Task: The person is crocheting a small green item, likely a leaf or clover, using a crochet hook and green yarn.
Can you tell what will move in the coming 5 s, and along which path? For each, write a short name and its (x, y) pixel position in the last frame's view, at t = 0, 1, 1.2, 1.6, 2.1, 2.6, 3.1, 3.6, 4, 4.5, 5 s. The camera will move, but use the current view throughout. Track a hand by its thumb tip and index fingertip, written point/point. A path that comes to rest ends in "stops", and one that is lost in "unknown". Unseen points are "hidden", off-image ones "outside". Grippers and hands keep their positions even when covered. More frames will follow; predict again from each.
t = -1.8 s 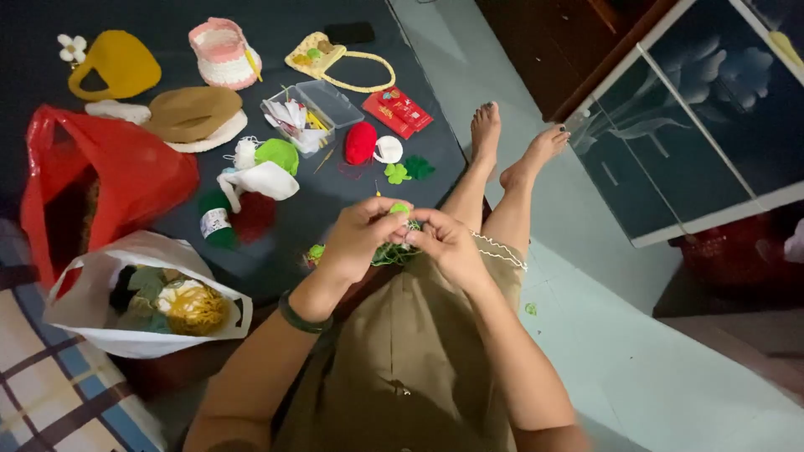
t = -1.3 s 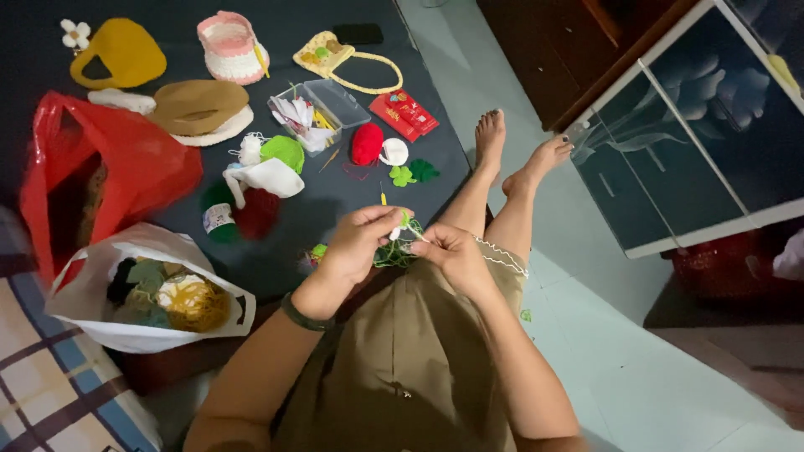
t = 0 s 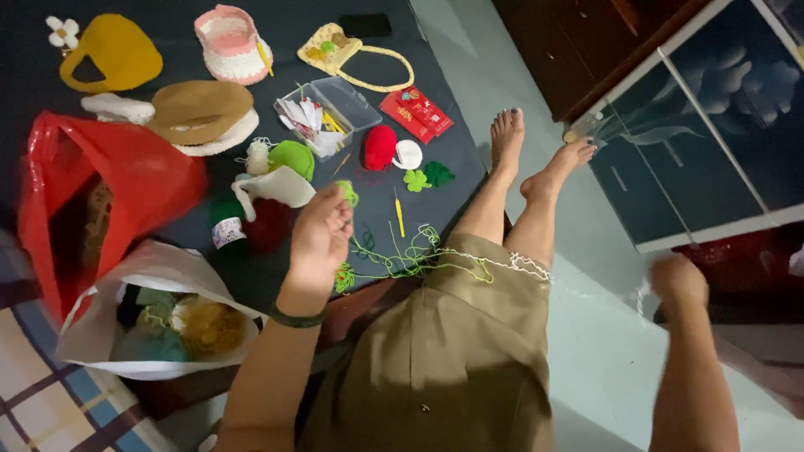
small green crochet piece: (347, 192) (371, 358) (368, 353) (354, 352) (348, 357) (344, 355) (361, 335) (357, 307) (346, 294) (373, 374) (435, 427)
yellow crochet hook: (400, 215) (400, 215) (400, 215) (400, 215) (400, 215) (400, 215) (400, 215) (392, 201) (399, 281) outside outside
crinkled white yarn strand: (530, 267) (328, 191) (335, 198) (332, 202) (317, 110) (338, 308) stops
left hand: (336, 195)/(338, 188) (367, 363)/(369, 366) (364, 356)/(365, 362) (350, 356)/(355, 359) (345, 361)/(350, 362) (337, 362)/(342, 362) (357, 343)/(360, 327) (356, 314)/(356, 308) (348, 302)/(342, 294) (380, 384)/(374, 359) (433, 446)/(435, 429)
right hand: (662, 282)/(668, 284) (405, 176)/(401, 170) (410, 218)/(407, 217) (405, 238)/(408, 236) (307, 15)/(310, 26) (417, 215)/(422, 217) (413, 215)/(410, 207) (394, 220)/(395, 212) (395, 281)/(391, 270) (405, 382)/(401, 366) (444, 429)/(446, 427)

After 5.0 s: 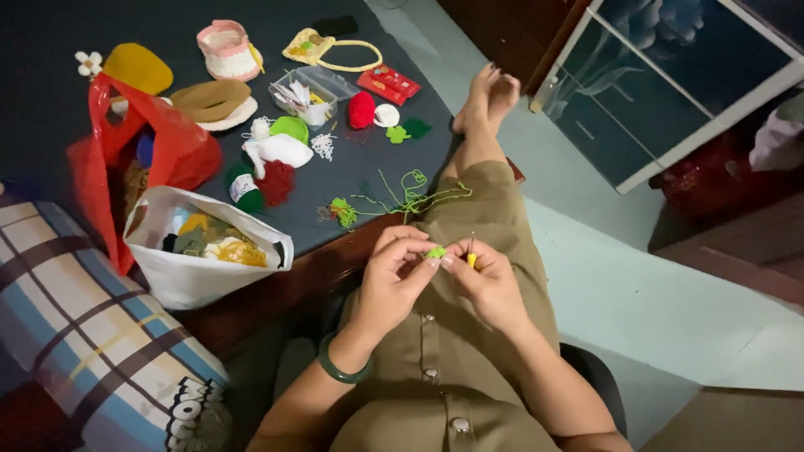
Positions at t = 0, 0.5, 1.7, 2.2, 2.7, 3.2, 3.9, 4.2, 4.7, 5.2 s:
small green crochet piece: (436, 252) (442, 247) (448, 258) (445, 260) (450, 261) (445, 263) (448, 266) stops
yellow crochet hook: (471, 260) (477, 282) (488, 323) (485, 320) (493, 326) (496, 329) (497, 337) (496, 336) (497, 328) (504, 333)
left hand: (435, 262)/(435, 246) (444, 252)/(442, 243) (450, 267)/(453, 248) (448, 264)/(459, 252) (448, 267)/(449, 237) (446, 269)/(449, 241) (450, 271)/(447, 243) (452, 272)/(448, 244) (448, 271)/(444, 264) (447, 272)/(448, 264)
right hand: (444, 258)/(446, 260) (473, 275)/(468, 245) (475, 288)/(462, 253) (475, 285)/(461, 254) (479, 285)/(467, 256) (478, 291)/(464, 259) (481, 294)/(464, 257) (481, 293)/(465, 259) (483, 284)/(471, 255) (487, 285)/(472, 255)

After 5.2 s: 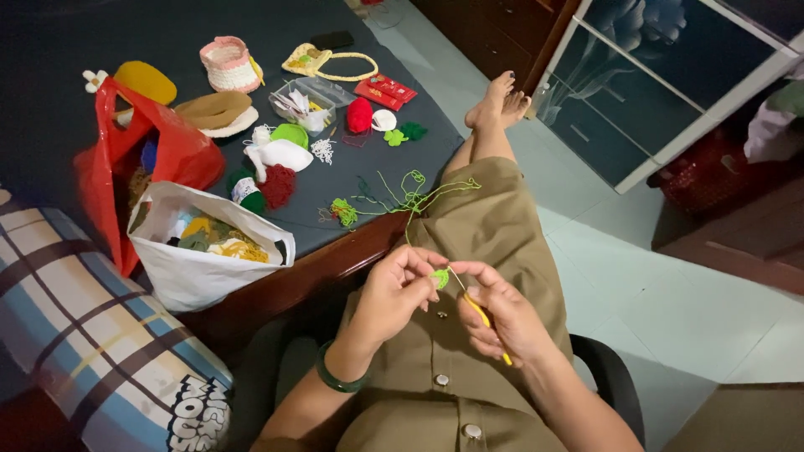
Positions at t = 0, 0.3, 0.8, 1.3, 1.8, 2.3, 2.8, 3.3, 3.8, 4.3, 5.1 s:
small green crochet piece: (440, 279) (442, 276) (444, 278) (448, 279) (453, 290) (477, 303) (464, 331) (456, 269) (436, 257) (430, 265) (435, 269)
yellow crochet hook: (481, 316) (481, 321) (477, 321) (469, 289) (474, 287) (495, 302) (482, 322) (474, 264) (452, 262) (446, 269) (452, 273)
left hand: (434, 283)/(434, 276) (439, 282)/(442, 261) (436, 281)/(452, 265) (450, 288)/(454, 264) (448, 291)/(451, 288) (442, 298)/(454, 278) (434, 301)/(452, 279) (434, 254)/(441, 238) (441, 272)/(441, 240) (431, 274)/(436, 224) (432, 285)/(444, 234)
right hand: (474, 290)/(456, 264) (477, 298)/(459, 268) (474, 297)/(456, 269) (468, 297)/(460, 267) (476, 295)/(465, 272) (477, 314)/(473, 304) (471, 334)/(473, 338) (472, 270)/(459, 274) (456, 270)/(450, 245) (452, 278)/(439, 254) (434, 278)/(438, 282)

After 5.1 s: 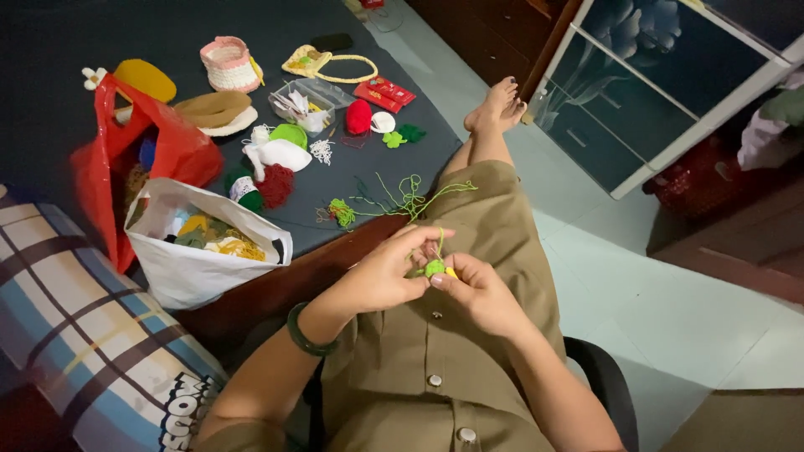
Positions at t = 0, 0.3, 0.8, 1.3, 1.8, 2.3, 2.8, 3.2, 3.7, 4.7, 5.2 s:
small green crochet piece: (435, 269) (429, 274) (403, 239) (430, 257) (439, 260) (429, 267) stops
yellow crochet hook: (451, 272) (446, 280) (427, 262) (443, 261) (451, 264) (449, 275) (451, 278) (452, 279) (447, 282) stops
left hand: (432, 285)/(444, 233) (438, 259)/(445, 237) (405, 225)/(410, 203) (424, 238)/(434, 224) (439, 267)/(443, 235) (430, 279)/(441, 234) (432, 295)/(443, 233) (435, 293)/(444, 238) (431, 279)/(439, 234) (434, 285)/(432, 217) (431, 285)/(435, 226)
right hand: (433, 278)/(437, 282) (424, 290)/(431, 294) (420, 307)/(418, 278) (448, 266)/(446, 230) (452, 270)/(446, 243) (453, 279)/(442, 262) (459, 280)/(446, 261) (461, 281)/(447, 261) (456, 282)/(441, 264) stops

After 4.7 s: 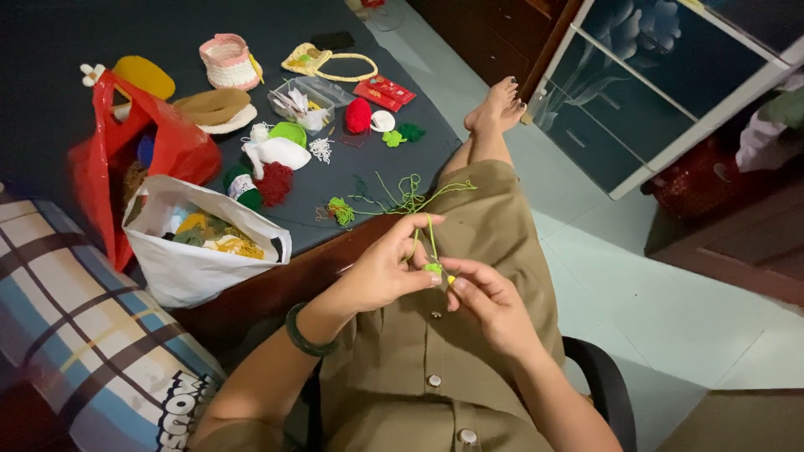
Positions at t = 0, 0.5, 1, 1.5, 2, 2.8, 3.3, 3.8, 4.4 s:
small green crochet piece: (433, 270) (430, 270) (433, 260) (449, 265) (439, 267) (439, 269) (443, 264) (448, 266) (435, 265)
yellow crochet hook: (451, 280) (449, 284) (449, 279) (468, 277) (465, 285) (459, 283) (463, 278) (462, 277) (455, 283)
left hand: (436, 284)/(434, 215) (433, 284)/(437, 224) (435, 270)/(454, 235) (447, 274)/(435, 216) (445, 282)/(441, 218) (438, 284)/(443, 221) (434, 281)/(435, 217) (435, 280)/(442, 227) (435, 278)/(437, 219)
right hand: (460, 283)/(445, 262) (456, 284)/(439, 262) (459, 278)/(446, 258) (477, 282)/(475, 251) (472, 291)/(467, 260) (465, 287)/(457, 261) (470, 283)/(456, 251) (469, 283)/(454, 254) (461, 287)/(453, 254)

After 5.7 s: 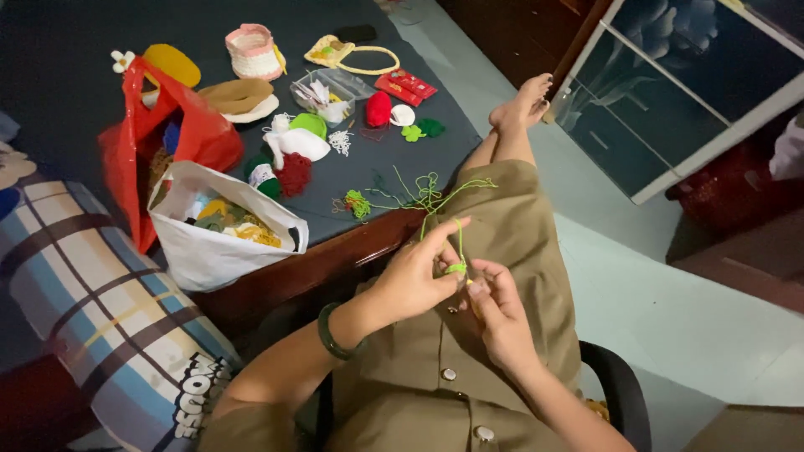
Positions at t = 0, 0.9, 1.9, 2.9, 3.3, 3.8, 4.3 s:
small green crochet piece: (456, 269) (454, 267) (453, 265) (451, 267) (438, 271) (450, 263) (450, 260)
yellow crochet hook: (470, 285) (470, 285) (469, 291) (464, 289) (451, 292) (464, 285) (463, 282)
tangled light green yarn: (425, 198) (429, 197) (428, 197) (401, 206) (407, 205) (418, 204) (418, 204)
left hand: (455, 279)/(468, 223) (442, 278)/(455, 216) (436, 274)/(458, 218) (340, 204)/(347, 192) (385, 200)/(377, 168) (447, 278)/(455, 257) (445, 271)/(445, 268)
right hand: (473, 291)/(472, 264) (478, 287)/(477, 260) (476, 286)/(475, 261) (469, 294)/(460, 259) (459, 298)/(446, 266) (472, 288)/(462, 256) (462, 291)/(474, 251)

